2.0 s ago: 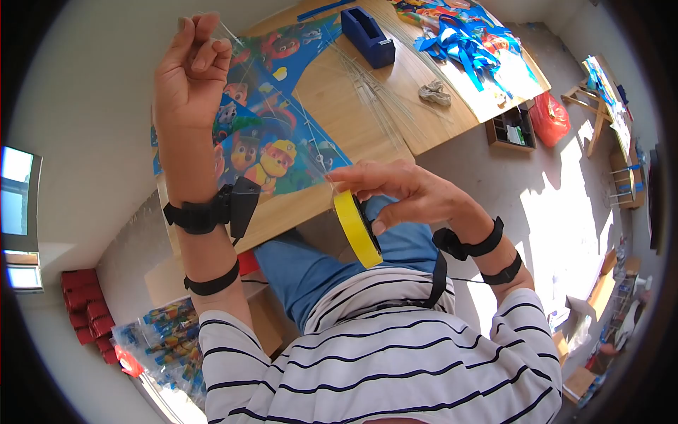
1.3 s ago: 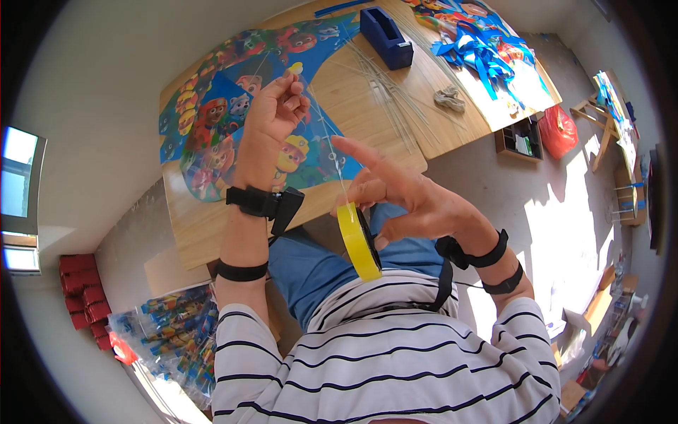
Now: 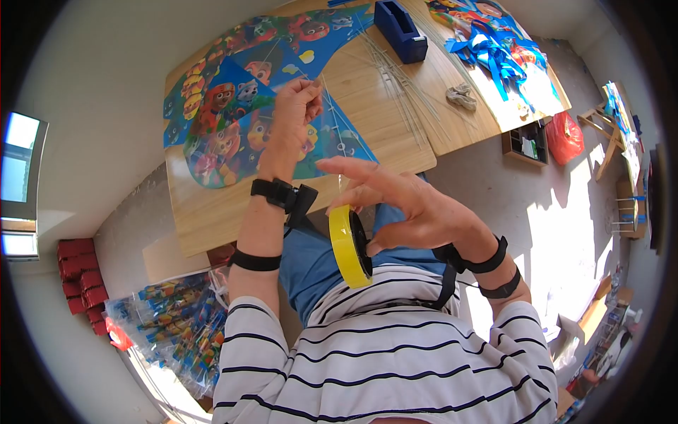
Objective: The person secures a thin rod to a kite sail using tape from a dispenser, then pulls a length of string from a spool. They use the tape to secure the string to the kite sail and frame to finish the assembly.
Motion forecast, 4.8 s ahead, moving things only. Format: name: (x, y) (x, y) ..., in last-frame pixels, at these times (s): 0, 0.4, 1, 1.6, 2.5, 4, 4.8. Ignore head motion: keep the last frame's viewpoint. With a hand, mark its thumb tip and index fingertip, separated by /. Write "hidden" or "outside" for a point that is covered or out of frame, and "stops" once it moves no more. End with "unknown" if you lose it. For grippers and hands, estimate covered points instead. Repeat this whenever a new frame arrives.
yellow tape roll with black hub: (351, 246) (352, 242) (407, 197) (465, 151) (515, 135) (476, 60) (450, 48)
left hand: (318, 80)/(315, 88) (306, 76)/(307, 85) (269, 83)/(270, 87) (211, 142)/(220, 151) (307, 233)/(306, 243) (412, 209)/(415, 214) (403, 261)/(398, 263)
right hand: (375, 247)/(329, 164) (375, 245)/(339, 182) (433, 182)/(386, 149) (479, 155)/(469, 132) (547, 131)/(527, 107) (506, 58)/(471, 43) (489, 39)/(438, 30)

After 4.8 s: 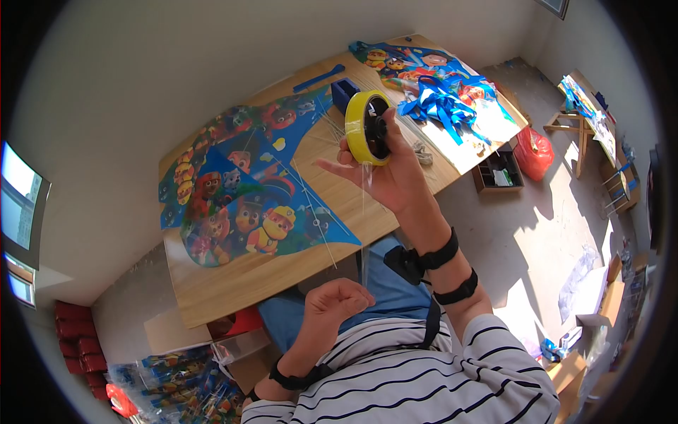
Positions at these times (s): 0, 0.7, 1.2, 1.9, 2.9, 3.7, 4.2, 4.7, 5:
yellow tape roll with black hub: (368, 127) (361, 125) (343, 134) (336, 147) (251, 151) (260, 168) (283, 185) (298, 195) (307, 184)
left hand: (364, 302)/(360, 305) (365, 312)/(362, 316) (385, 283)/(382, 286) (314, 226)/(317, 221) (234, 164)/(236, 157) (239, 172)/(244, 168) (241, 181)/(262, 173) (255, 186)/(285, 179) (304, 209)/(306, 199)
right hand: (397, 108)/(355, 115) (388, 106)/(350, 110) (370, 112)/(326, 124) (364, 117)/(320, 132) (327, 192)/(320, 197) (335, 202)/(330, 198) (335, 203)/(328, 186) (335, 210)/(325, 200) (336, 199)/(331, 190)

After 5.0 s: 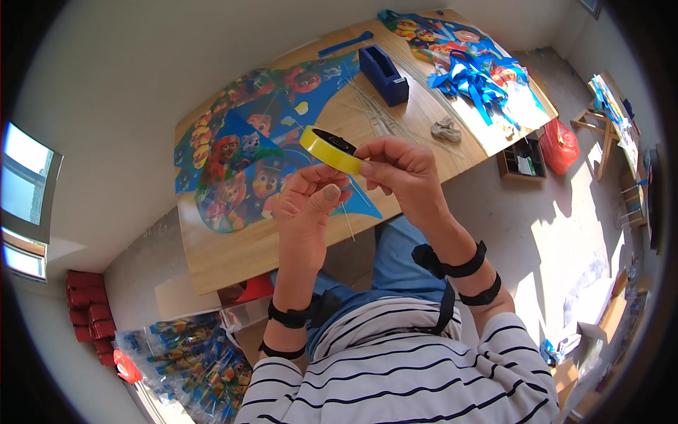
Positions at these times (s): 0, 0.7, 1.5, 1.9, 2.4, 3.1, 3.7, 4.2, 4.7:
yellow tape roll with black hub: (333, 151) (326, 149) (315, 151) (329, 162) (335, 159) (307, 157) (319, 158) (384, 123) (395, 124)
left hand: (328, 178)/(331, 167) (318, 161)/(321, 161) (304, 157)/(306, 159) (299, 163)/(308, 163) (339, 172)/(336, 169) (308, 164)/(304, 163) (327, 167)/(319, 167) (396, 148)/(388, 141) (369, 127)/(361, 120)
right hand: (364, 169)/(358, 159) (350, 188)/(349, 157) (364, 186)/(367, 175) (363, 183)/(361, 169) (363, 179)/(360, 169) (368, 191)/(365, 184) (393, 190)/(388, 192) (405, 147)/(403, 138) (416, 130)/(410, 131)

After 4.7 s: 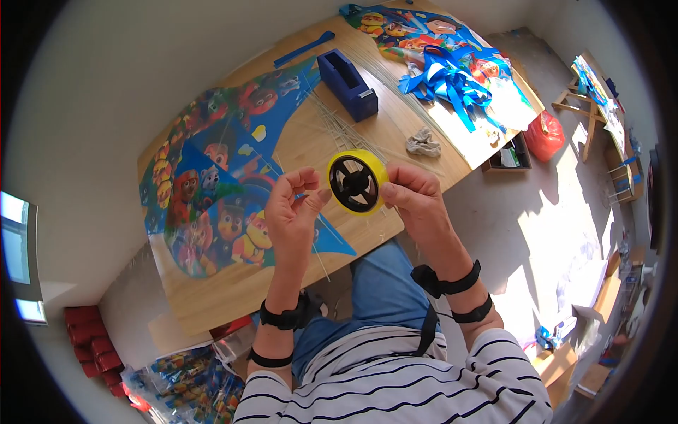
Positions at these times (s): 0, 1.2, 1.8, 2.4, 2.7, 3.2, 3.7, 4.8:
yellow tape roll with black hub: (357, 182) (328, 278) (314, 300) (293, 264) (254, 257) (249, 257) (244, 270) (305, 246)
dark blue tape dispenser: (347, 85) (347, 85) (347, 85) (347, 85) (347, 85) (342, 85) (314, 157) (334, 195)
left hand: (325, 186)/(316, 174) (295, 285)/(286, 274) (291, 319)/(279, 295) (278, 287)/(268, 267) (241, 279)/(233, 264) (238, 274)/(232, 262) (233, 290)/(228, 276) (284, 256)/(275, 242)
right hand: (384, 189)/(377, 188) (353, 276)/(355, 253) (338, 301)/(334, 281) (320, 271)/(315, 249) (325, 154)/(344, 131) (332, 83)/(346, 66) (306, 157)/(330, 137) (319, 278)/(322, 263)

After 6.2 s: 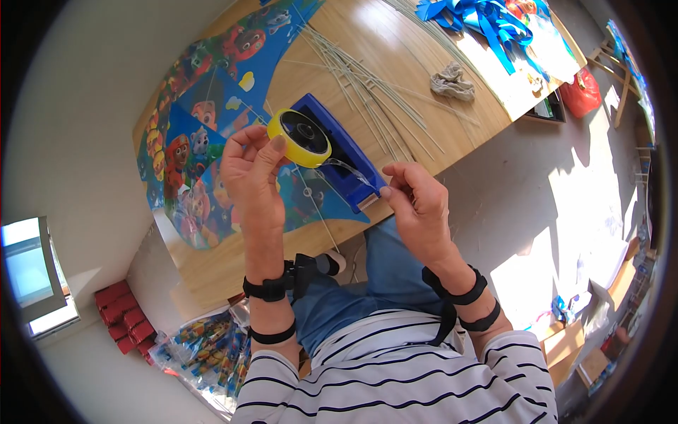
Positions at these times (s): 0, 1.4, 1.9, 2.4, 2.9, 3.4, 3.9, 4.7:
yellow tape roll with black hub: (300, 138) (319, 139) stops
left hand: (278, 137)/(262, 129) (307, 132)/(289, 128) (315, 126)/(302, 128) (331, 147)/(308, 121) (326, 144)/(305, 122) (326, 144)/(306, 121) (322, 151)/(302, 121) (333, 164)/(305, 122)
right hand: (388, 187)/(389, 175) (382, 219)/(386, 215) (384, 213)/(387, 210) (384, 215)/(388, 213) (385, 215)/(388, 213) (386, 206)/(381, 207) (402, 177)/(403, 173) (366, 162)/(369, 157)

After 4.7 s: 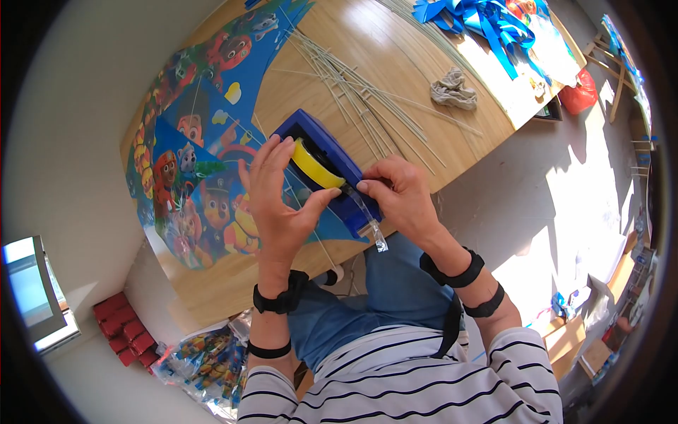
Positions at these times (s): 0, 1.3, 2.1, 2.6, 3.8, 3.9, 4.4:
left hand: (330, 190)/(297, 145) (329, 192)/(299, 140) (329, 187)/(296, 144) (308, 180)/(292, 147) (334, 191)/(304, 140) (331, 193)/(300, 141) (325, 198)/(292, 146)
right hand: (365, 184)/(368, 179) (366, 184)/(370, 181) (376, 237)/(382, 237) (387, 246)/(393, 249) (381, 250)/(387, 255) stops

